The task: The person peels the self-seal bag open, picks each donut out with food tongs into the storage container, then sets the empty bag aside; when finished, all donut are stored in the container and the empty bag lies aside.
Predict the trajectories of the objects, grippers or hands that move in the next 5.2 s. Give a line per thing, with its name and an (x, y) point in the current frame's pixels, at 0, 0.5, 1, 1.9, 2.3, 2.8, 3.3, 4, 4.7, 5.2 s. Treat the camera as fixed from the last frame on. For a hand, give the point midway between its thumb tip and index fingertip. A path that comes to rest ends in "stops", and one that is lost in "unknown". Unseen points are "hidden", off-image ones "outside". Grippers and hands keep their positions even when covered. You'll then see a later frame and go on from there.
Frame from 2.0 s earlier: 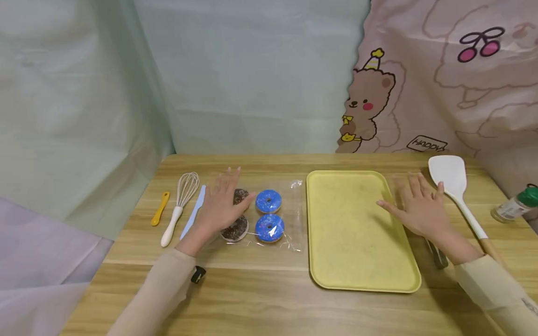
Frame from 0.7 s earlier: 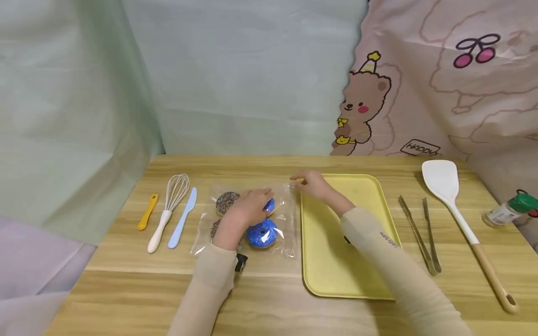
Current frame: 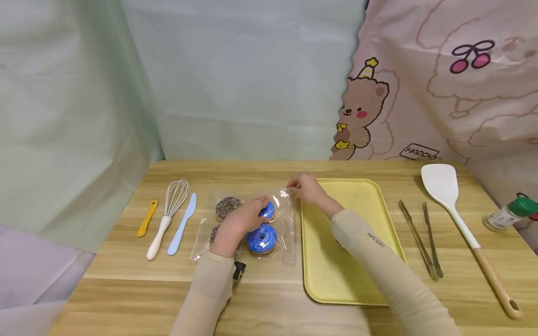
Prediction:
right hand: (279, 190) (282, 189) (288, 187) (288, 198) (289, 198) (281, 203) (284, 205) (281, 211) (285, 214) (281, 220)

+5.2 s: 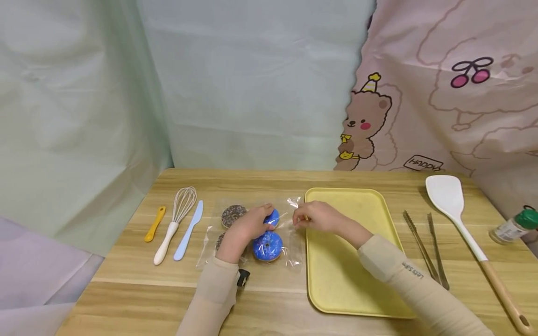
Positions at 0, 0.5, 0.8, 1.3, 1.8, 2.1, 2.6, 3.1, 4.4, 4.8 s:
right hand: (286, 227) (292, 228) (290, 227) (286, 237) (292, 239) (285, 246) (293, 250) (285, 251) (322, 258) (352, 261)

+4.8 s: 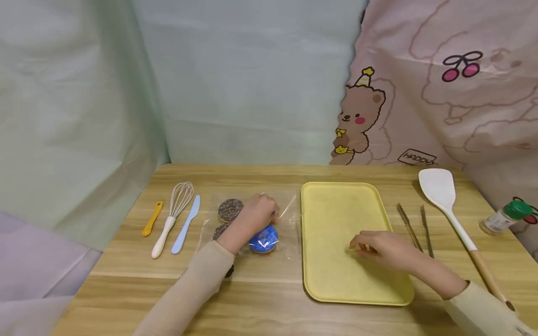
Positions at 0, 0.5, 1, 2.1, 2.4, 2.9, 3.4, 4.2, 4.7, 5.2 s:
metal food tongs: (419, 238) (419, 238) (419, 236) (421, 232) (408, 224) (367, 217) (331, 208) (298, 221) (292, 221) (290, 221)
left hand: (262, 217) (268, 214) (266, 209) (262, 205) (263, 206) (263, 202) (266, 203) stops
right hand: (346, 252) (372, 243) (404, 231) (415, 240) (403, 229) (366, 223) (331, 213) (306, 224) (299, 224) (297, 224)

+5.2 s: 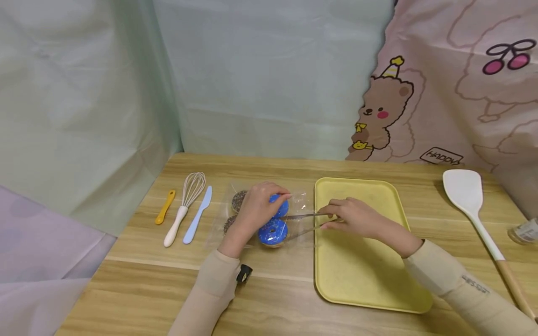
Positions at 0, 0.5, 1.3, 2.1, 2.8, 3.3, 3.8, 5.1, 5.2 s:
metal food tongs: (308, 223) (307, 223) (308, 222) (328, 223) (354, 218) (373, 207) (372, 201) (365, 206) (360, 208)
blue sprinkled donut: (272, 231) (270, 231) (272, 231) (290, 226) (312, 214) (336, 198) (334, 194) stops
right hand: (311, 222) (309, 223) (309, 224) (332, 223) (353, 221) (375, 213) (373, 206) (364, 211) (357, 213)

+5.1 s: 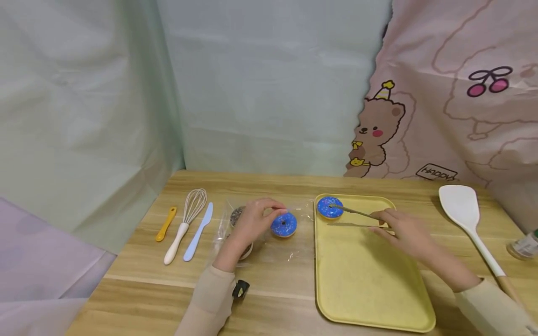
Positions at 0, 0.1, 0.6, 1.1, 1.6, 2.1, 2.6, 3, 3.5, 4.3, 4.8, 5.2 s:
metal food tongs: (363, 219) (358, 222) (328, 225) (314, 225) (314, 224) (315, 223) (333, 226) (358, 230) (389, 223) (418, 224) (421, 222) (382, 225)
blue sprinkled donut: (283, 224) (283, 224) (283, 224) (283, 224) (283, 226) (284, 225) (297, 226) (318, 229) (349, 213) (379, 210) stops
right hand: (362, 225) (356, 226) (327, 227) (318, 226) (316, 227) (318, 226) (335, 229) (357, 233) (393, 228) (421, 228) (421, 226) (381, 229)

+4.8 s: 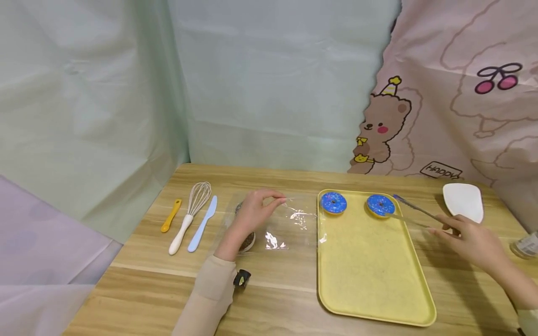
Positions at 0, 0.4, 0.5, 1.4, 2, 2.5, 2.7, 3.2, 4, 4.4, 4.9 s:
metal food tongs: (424, 219) (385, 221) (378, 220) (305, 223) (281, 225) (273, 229) (270, 227) (281, 223) (326, 228) (359, 232) (388, 252)
chocolate sprinkled donut: (246, 241) (246, 241) (246, 241) (246, 241) (246, 241) (246, 241) (245, 238) (250, 236) (288, 229) (317, 227) (343, 243)
right hand: (424, 223) (384, 225) (377, 223) (301, 223) (278, 226) (273, 228) (276, 223) (281, 223) (327, 229) (359, 235) (391, 258)

